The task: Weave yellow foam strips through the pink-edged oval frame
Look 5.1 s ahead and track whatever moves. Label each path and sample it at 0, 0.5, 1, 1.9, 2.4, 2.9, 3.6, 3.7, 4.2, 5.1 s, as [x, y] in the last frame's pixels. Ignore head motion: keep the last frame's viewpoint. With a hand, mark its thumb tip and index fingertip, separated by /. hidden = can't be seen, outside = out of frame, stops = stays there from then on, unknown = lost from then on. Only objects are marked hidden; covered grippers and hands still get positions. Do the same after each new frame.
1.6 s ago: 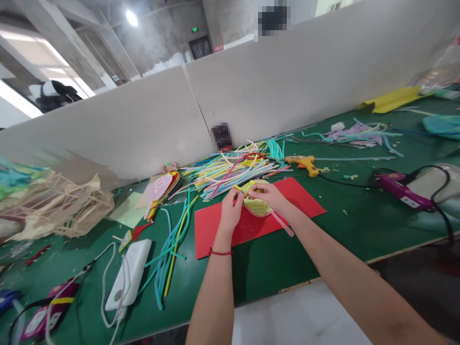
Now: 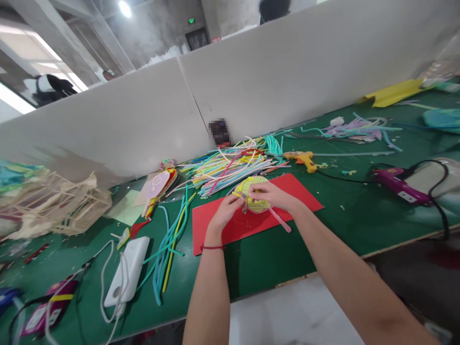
small twisted yellow pipe cleaner piece: [242, 195] [241, 191] [242, 188] [244, 185] [243, 185] [248, 180] stops
left hand: [247, 197]/[245, 208] [243, 189]/[240, 203] [240, 188]/[245, 195] [250, 190]/[249, 194] [243, 192]/[244, 197] [246, 184]/[249, 190] [248, 188]/[249, 195] [248, 186]/[250, 194] [244, 185]/[248, 192] [241, 179]/[247, 184]
right hand: [247, 195]/[254, 201] [246, 193]/[249, 199] [245, 190]/[249, 196] [246, 183]/[248, 185] [245, 185]/[246, 188] [249, 181]/[253, 184] [251, 185]/[257, 190] [251, 184]/[256, 189] [251, 179]/[252, 182] [254, 173]/[255, 175]

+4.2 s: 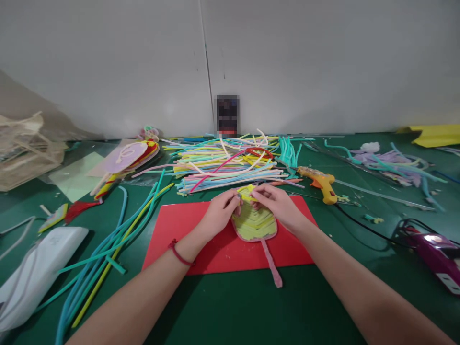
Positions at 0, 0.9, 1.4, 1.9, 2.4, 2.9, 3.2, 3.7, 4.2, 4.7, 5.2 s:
small twisted yellow pipe cleaner piece: [247, 195] [248, 197] [241, 165] [240, 175] [240, 175] [238, 183] [238, 190] [239, 191] [239, 194] [242, 194] [246, 208]
left hand: [239, 197]/[240, 209] [238, 190]/[243, 199] [237, 158]/[237, 167] [235, 173]/[238, 172] [237, 175]/[238, 180] [236, 173]/[236, 182] [239, 177]/[238, 186] [240, 180]/[242, 189] [243, 185]/[240, 196] [245, 188]/[243, 199] [247, 195]/[248, 191]
right hand: [250, 194]/[251, 196] [258, 188]/[258, 189] [252, 154]/[253, 156] [249, 166]/[251, 168] [246, 166]/[248, 165] [244, 169]/[243, 173] [247, 175]/[248, 179] [248, 179]/[251, 182] [246, 182]/[247, 186] [252, 174]/[252, 189] [244, 208]/[244, 207]

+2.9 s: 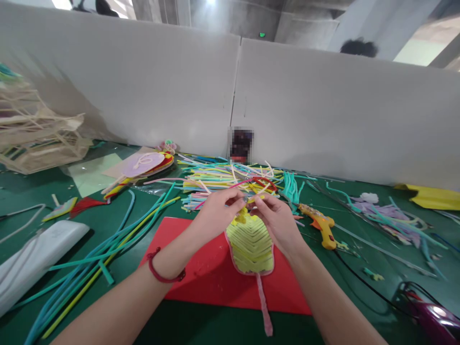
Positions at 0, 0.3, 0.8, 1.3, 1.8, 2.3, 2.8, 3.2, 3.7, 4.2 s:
small twisted yellow pipe cleaner piece: [245, 211] [245, 217] [246, 219] [245, 222] [248, 223] [249, 236] [258, 198] [262, 220] [260, 227] hidden
left hand: [245, 201]/[244, 210] [247, 205]/[245, 214] [248, 208]/[248, 217] [251, 214]/[246, 224] [252, 217]/[248, 227] [253, 224]/[254, 221] [250, 210]/[247, 206] [253, 218]/[255, 218] [262, 224]/[259, 227] [263, 243]/[261, 248]
right hand: [253, 199]/[251, 202] [255, 205]/[255, 209] [255, 209]/[258, 212] [253, 211]/[254, 215] [260, 205]/[257, 219] [248, 237]/[247, 235] [258, 205]/[261, 211] [254, 211]/[256, 215] [259, 221]/[255, 223] [262, 236]/[255, 238]

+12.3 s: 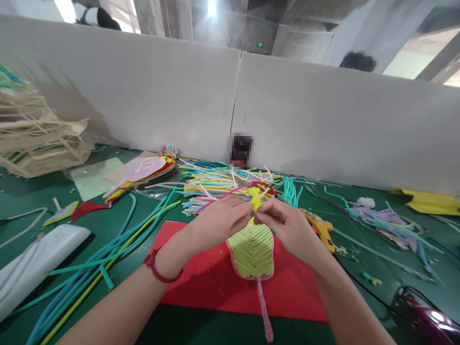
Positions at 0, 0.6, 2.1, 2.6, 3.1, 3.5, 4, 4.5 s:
small twisted yellow pipe cleaner piece: [255, 199] [255, 201] [264, 202] [253, 201] [251, 207] [252, 215] [246, 227] [251, 228]
left hand: [250, 217]/[243, 225] [253, 216]/[244, 226] [250, 204]/[248, 220] [251, 204]/[247, 215] [247, 202]/[248, 210] [247, 205]/[246, 215] [243, 212]/[238, 222] [247, 210]/[243, 223]
right hand: [257, 215]/[260, 219] [256, 216]/[261, 221] [259, 208]/[257, 206] [259, 208]/[258, 206] [257, 210]/[252, 206] [260, 214]/[249, 209] [260, 224]/[244, 222] [259, 216]/[253, 219]

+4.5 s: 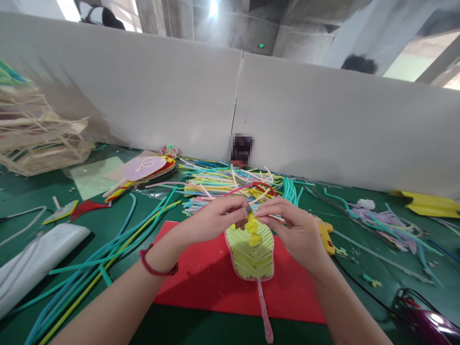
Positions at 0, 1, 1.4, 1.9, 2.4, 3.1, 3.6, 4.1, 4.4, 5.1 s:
small twisted yellow pipe cleaner piece: [252, 228] [260, 217] [260, 219] [258, 209] [258, 210] [258, 213] [257, 213] [257, 209] stops
left hand: [248, 210]/[244, 223] [253, 204]/[252, 217] [255, 209]/[254, 221] [251, 204]/[251, 214] [251, 208]/[251, 218] [250, 203]/[248, 218] [249, 203]/[249, 216] [248, 201]/[248, 215] [250, 201]/[252, 216] [249, 209]/[254, 214]
right hand: [260, 217]/[254, 219] [260, 215]/[261, 210] [262, 209]/[262, 210] [265, 205]/[261, 204] [263, 207]/[258, 204] [265, 209]/[253, 203] [264, 211]/[250, 204] [263, 204]/[259, 201] [260, 205]/[260, 201] [260, 208]/[257, 205]

